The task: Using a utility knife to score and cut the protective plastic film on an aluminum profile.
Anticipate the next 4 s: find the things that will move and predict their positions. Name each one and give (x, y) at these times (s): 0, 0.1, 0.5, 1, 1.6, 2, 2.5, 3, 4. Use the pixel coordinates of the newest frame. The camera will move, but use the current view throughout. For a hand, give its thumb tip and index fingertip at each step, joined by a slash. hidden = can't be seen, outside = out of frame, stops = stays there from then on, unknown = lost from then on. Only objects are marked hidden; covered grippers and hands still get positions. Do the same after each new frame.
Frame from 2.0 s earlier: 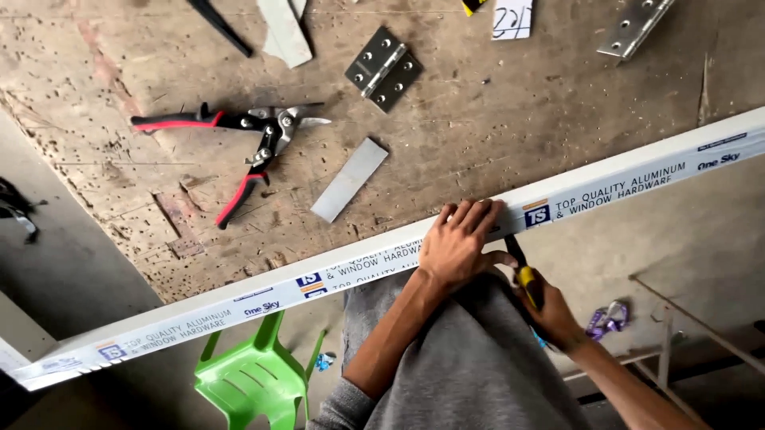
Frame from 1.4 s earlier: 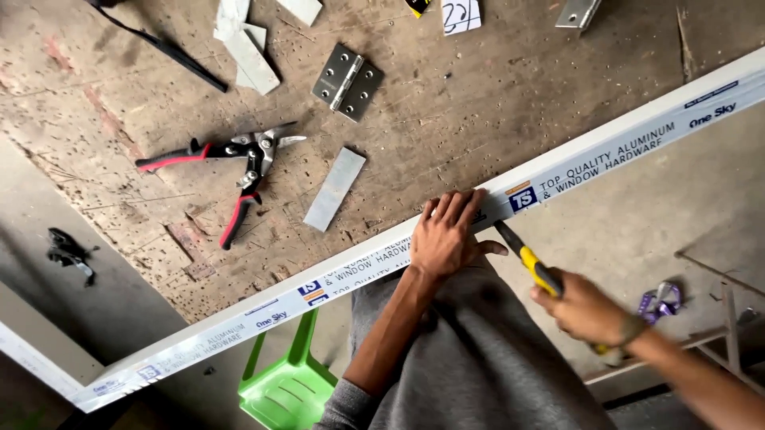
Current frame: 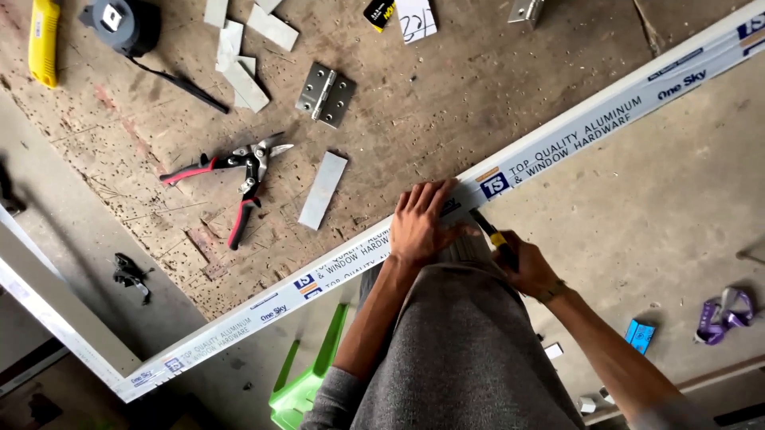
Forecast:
yellow and black pliers: (502, 246) (490, 234) (516, 260) (510, 246) (510, 246) (510, 244) (513, 248) (547, 242) (545, 244)
left hand: (478, 236)/(454, 182) (478, 234)/(453, 182) (479, 235)/(456, 182) (487, 224)/(460, 176) (487, 223)/(460, 175) (486, 223)/(460, 175) (485, 221)/(458, 173) (482, 221)/(461, 173) (487, 229)/(460, 173)
right hand: (490, 258)/(489, 242) (476, 235)/(477, 219) (506, 278)/(504, 255) (506, 257)/(506, 224) (503, 256)/(504, 223) (502, 256)/(503, 225) (502, 256)/(504, 243) (524, 252)/(530, 258) (519, 259)/(547, 270)

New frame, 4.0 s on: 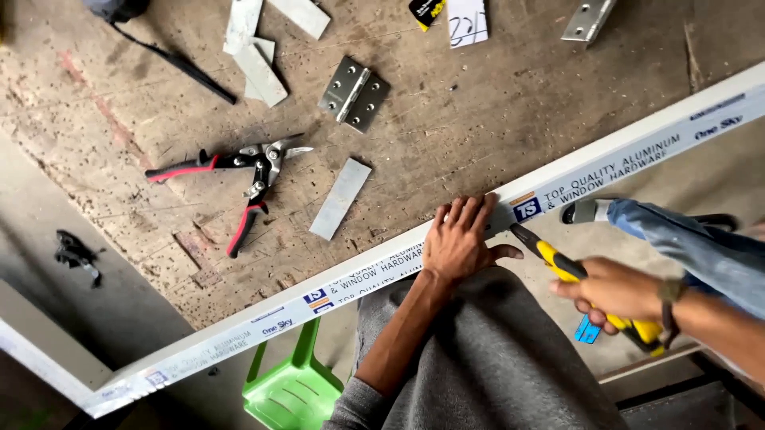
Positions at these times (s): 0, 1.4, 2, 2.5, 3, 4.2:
yellow and black pliers: (574, 275) (509, 241) (513, 250) (526, 270) (549, 274) (537, 263)
left hand: (518, 256)/(490, 193) (516, 255)/(492, 200) (520, 260)/(496, 201) (518, 260)/(497, 204) (517, 255)/(496, 202) (527, 244)/(512, 196)
right hand: (545, 286)/(575, 301) (495, 244)/(497, 237) (500, 256)/(501, 244) (511, 282)/(514, 268) (540, 286)/(542, 268) (530, 271)/(532, 238)

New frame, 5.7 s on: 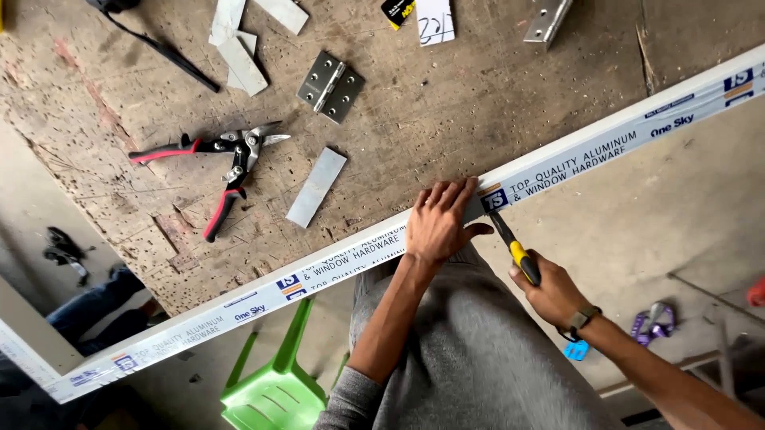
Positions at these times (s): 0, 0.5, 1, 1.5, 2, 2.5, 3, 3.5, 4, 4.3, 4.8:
yellow and black pliers: (522, 258) (554, 260) (507, 246) (529, 260) (525, 265) (489, 233) (525, 261) (530, 273) (523, 254) (516, 253) (516, 252)
left hand: (492, 233)/(474, 179) (497, 240)/(475, 178) (493, 235)/(474, 178) (488, 242)/(476, 179) (493, 241)/(481, 180) (482, 238)/(475, 182) (487, 232)/(479, 184) (500, 232)/(493, 174) (500, 229)/(493, 174) (505, 233)/(498, 180) (508, 228)/(495, 179)
right hand: (510, 270)/(517, 266) (526, 263)/(532, 273) (496, 248)/(497, 241) (513, 269)/(522, 261) (514, 272)/(523, 278) (478, 242)/(478, 228) (513, 271)/(509, 272) (518, 281)/(515, 286) (514, 269)/(515, 250) (507, 263)/(512, 257) (507, 261)/(513, 246)

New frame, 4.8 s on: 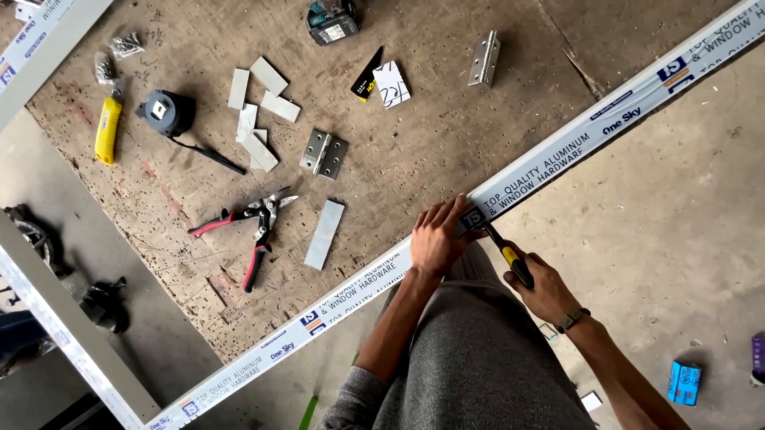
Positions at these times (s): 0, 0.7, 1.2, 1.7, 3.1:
yellow and black pliers: (514, 260) (515, 258) (519, 266) (525, 269) (554, 240)
right hand: (505, 270)/(513, 256) (507, 266)/(512, 247) (513, 274)/(516, 260) (517, 276)/(523, 267) (527, 250)/(544, 254)

